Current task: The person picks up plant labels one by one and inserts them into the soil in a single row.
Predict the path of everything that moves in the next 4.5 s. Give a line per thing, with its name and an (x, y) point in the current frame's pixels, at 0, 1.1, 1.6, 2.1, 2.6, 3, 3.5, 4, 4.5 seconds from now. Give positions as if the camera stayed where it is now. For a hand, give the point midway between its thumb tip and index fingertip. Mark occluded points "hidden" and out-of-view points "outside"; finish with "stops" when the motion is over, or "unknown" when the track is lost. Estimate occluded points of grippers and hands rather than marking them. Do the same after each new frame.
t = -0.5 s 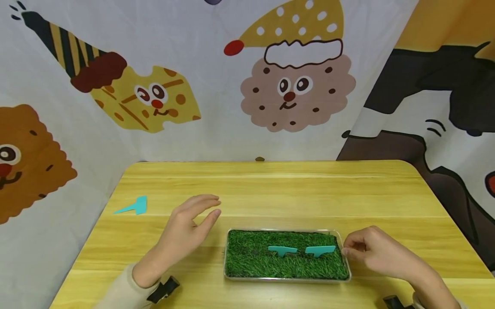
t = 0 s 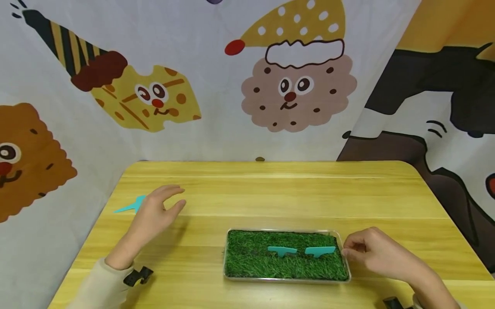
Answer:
turquoise T-shaped plant label: (136, 204) (142, 201) (142, 202) (145, 203) (151, 194) (160, 190) (170, 187) (185, 188) (197, 194)
left hand: (185, 197) (148, 204) (144, 203) (150, 201) (156, 190) (163, 189) (171, 187) (181, 191) (189, 195)

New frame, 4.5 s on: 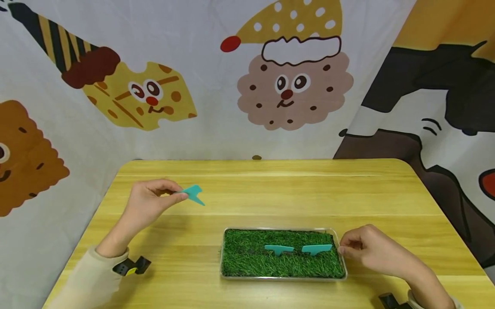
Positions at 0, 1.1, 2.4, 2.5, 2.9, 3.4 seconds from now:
turquoise T-shaped plant label: (193, 193) (228, 225) (241, 243) (241, 242) (243, 246) (245, 248)
left hand: (185, 195) (219, 228) (235, 244) (235, 244) (238, 247) (240, 249)

